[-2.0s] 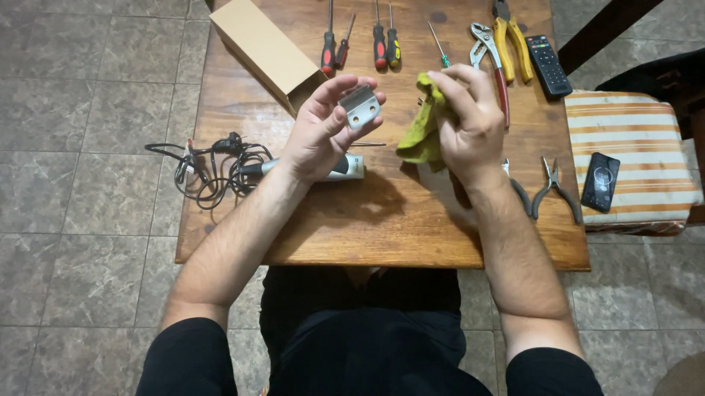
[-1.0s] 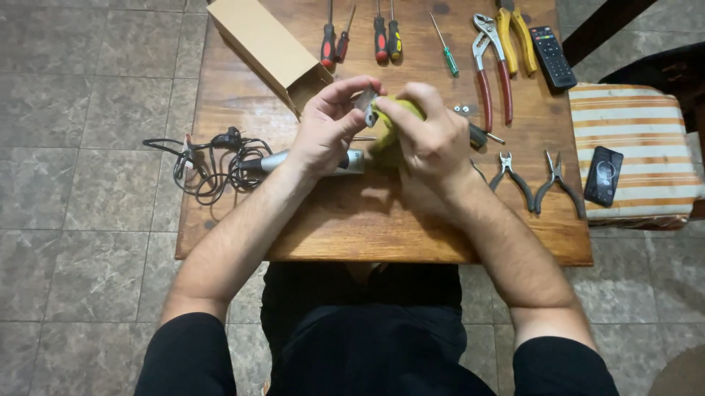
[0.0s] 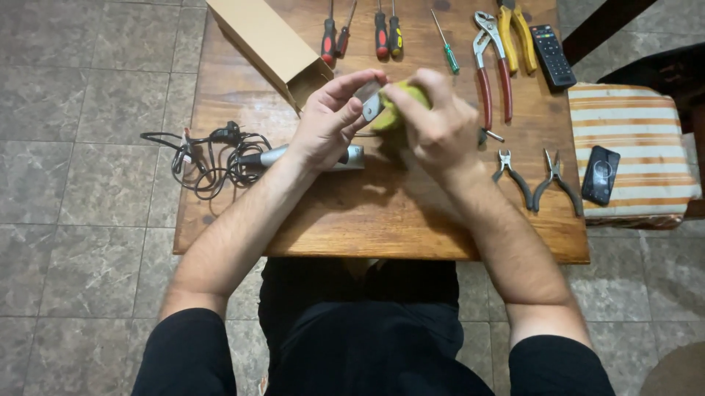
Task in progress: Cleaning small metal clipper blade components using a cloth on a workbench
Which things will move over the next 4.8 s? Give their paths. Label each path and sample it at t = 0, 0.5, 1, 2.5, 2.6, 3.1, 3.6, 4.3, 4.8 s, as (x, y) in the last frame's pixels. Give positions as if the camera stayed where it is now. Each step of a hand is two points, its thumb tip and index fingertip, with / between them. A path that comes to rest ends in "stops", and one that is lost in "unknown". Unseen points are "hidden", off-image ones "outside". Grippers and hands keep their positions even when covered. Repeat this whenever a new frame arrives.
yellow-green cloth: (399, 108) (435, 122) (417, 129) (428, 124) (428, 123) (455, 122) (465, 122) (439, 121) (420, 100)
large metal clipper blade with two holes: (369, 101) (370, 99) (365, 100) (386, 109) (387, 109) (389, 115) (389, 117) (384, 97) (390, 95)
left hand: (361, 103)/(372, 75) (352, 102)/(371, 74) (368, 100)/(364, 97) (375, 106)/(378, 94) (376, 107)/(379, 94) (380, 118)/(384, 96) (377, 114)/(382, 97) (373, 103)/(370, 87) (384, 109)/(380, 83)
right hand: (389, 97)/(390, 82) (462, 89)/(442, 65) (441, 101)/(419, 79) (454, 95)/(434, 69) (457, 95)/(436, 68) (472, 89)/(465, 58) (485, 65)/(484, 67) (456, 88)/(441, 75) (445, 102)/(447, 49)

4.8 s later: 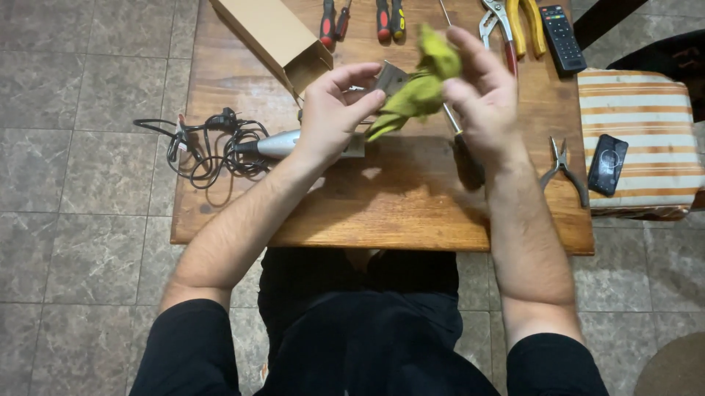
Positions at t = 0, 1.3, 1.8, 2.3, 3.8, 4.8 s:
yellow-green cloth: (421, 86) (420, 129) (410, 138) (414, 154) (423, 129) (411, 81)
large metal clipper blade with two holes: (390, 80) (398, 112) (401, 124) (399, 139) (408, 106) (387, 86)
left hand: (384, 96)/(380, 68) (390, 110)/(391, 99) (402, 137)/(409, 107) (397, 146)/(410, 121) (395, 110)/(395, 112) (380, 94)/(378, 105)
right hand: (447, 88)/(450, 32) (419, 102)/(426, 82) (398, 110)/(399, 92) (402, 131)/(401, 118) (405, 103)/(416, 99) (397, 116)/(379, 104)

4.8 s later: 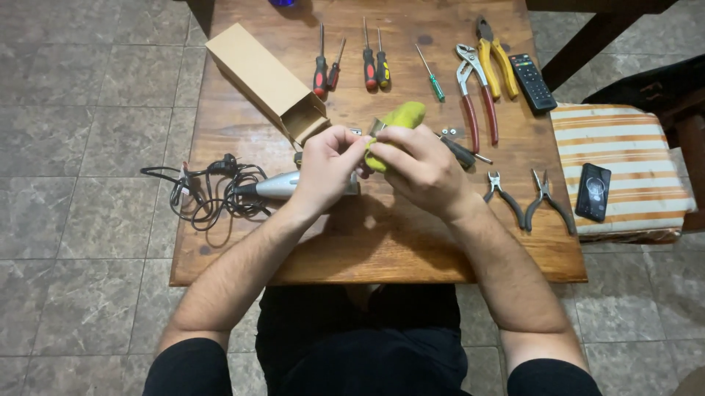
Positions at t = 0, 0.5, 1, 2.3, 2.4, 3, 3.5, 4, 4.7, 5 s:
yellow-green cloth: (397, 126) (418, 120) (387, 139) (399, 139) (402, 136) (430, 118) (446, 130) (451, 131) (443, 137) (434, 139)
large metal clipper blade with two holes: (376, 131) (383, 136) (371, 132) (370, 149) (380, 157) (366, 133) (372, 133) (381, 117) (380, 126) (384, 124)
left hand: (369, 138)/(369, 147) (371, 139)/(371, 145) (370, 133)/(369, 109) (374, 149)/(367, 114) (375, 158)/(374, 123) (356, 133)/(355, 111) (353, 126)/(372, 124) (375, 112)/(377, 108) (370, 120)/(376, 117) (349, 136)/(350, 128)
right hand: (386, 158)/(368, 148) (419, 132)/(407, 111) (385, 154)/(374, 134) (387, 146)/(380, 133) (392, 137)/(387, 123) (433, 120)/(420, 105) (466, 110)/(452, 87) (471, 107)/(456, 86) (456, 122)/(440, 102) (447, 124)/(429, 107)

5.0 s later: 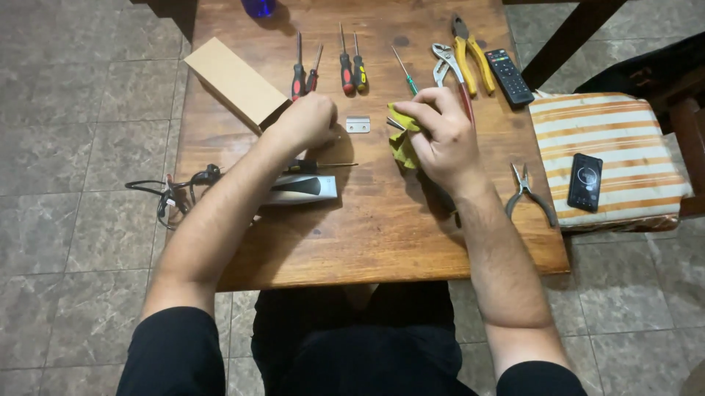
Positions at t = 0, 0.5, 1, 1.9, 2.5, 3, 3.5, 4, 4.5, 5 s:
yellow-green cloth: (403, 137) (395, 138) (374, 153) (379, 144) (375, 155) (372, 157) (371, 151) (374, 146) (365, 135) (366, 134)
left hand: (330, 138)/(331, 131) (348, 122)/(357, 107) (367, 145)/(363, 110) (367, 138)/(363, 113) (364, 139)/(364, 118) (361, 136)/(362, 116) (359, 134)/(359, 115) (364, 142)/(366, 122) (354, 135)/(348, 121) (355, 136)/(359, 118)
right hand: (415, 122)/(395, 107) (407, 127)/(390, 103) (378, 139)/(368, 123) (377, 143)/(361, 134) (385, 137)/(368, 127) (373, 142)/(363, 132) (374, 141)/(364, 132) (384, 131)/(373, 121) (367, 138)/(356, 126) (365, 130)/(357, 123)

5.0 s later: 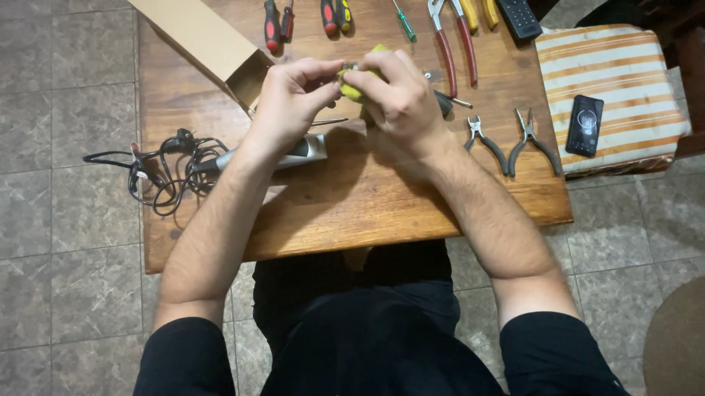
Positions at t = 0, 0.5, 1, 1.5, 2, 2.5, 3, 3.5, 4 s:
yellow-green cloth: (358, 84) (366, 100) (366, 101) (362, 108) (375, 91) (364, 89) (366, 94) (365, 108) (369, 106)
left hand: (344, 87)/(348, 65) (343, 75)/(345, 61) (351, 90)/(352, 64) (349, 87)/(346, 56) (351, 81)/(350, 54) (337, 71)/(344, 58) (341, 69)/(350, 73) (340, 66)/(343, 78) (349, 75)/(354, 85)
right hand: (357, 80)/(347, 72) (378, 91)/(356, 72) (378, 86)/(360, 71) (361, 87)/(350, 80) (393, 76)/(371, 54) (373, 73)/(357, 61) (363, 93)/(353, 67) (366, 89)/(364, 86) (355, 80)/(355, 68)

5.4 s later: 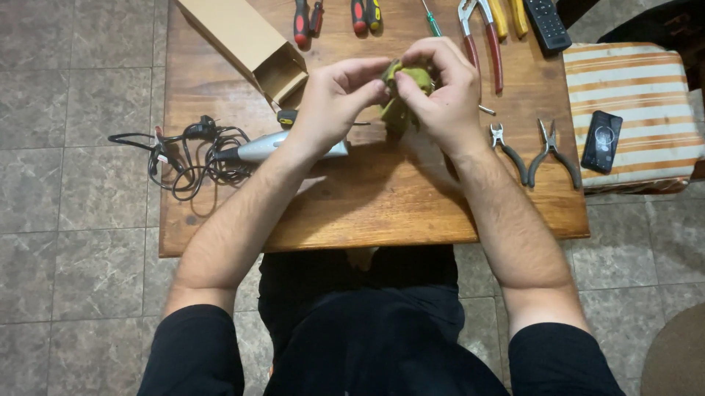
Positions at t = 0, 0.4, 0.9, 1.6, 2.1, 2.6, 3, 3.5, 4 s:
yellow-green cloth: (405, 92) (413, 86) (404, 97) (396, 87) (395, 97) (387, 104) stops
small narrow metal clipper blade: (390, 73) (383, 65) (383, 79) (380, 59) (380, 74) (375, 78) stops
left hand: (386, 87)/(391, 59) (373, 74)/(379, 56) (381, 86)/(387, 67) (369, 66)/(375, 52) (382, 76)/(379, 73) (371, 67)/(374, 47) (383, 104)/(386, 55) (378, 99)/(382, 65) (380, 98)/(384, 67)
right hand: (402, 73)/(407, 63) (422, 57)/(424, 54) (399, 67)/(400, 65) (412, 60)/(410, 48) (410, 73)/(405, 58) (397, 83)/(392, 66) (396, 87)/(388, 69) (387, 90)/(379, 86) (388, 89)/(381, 84)

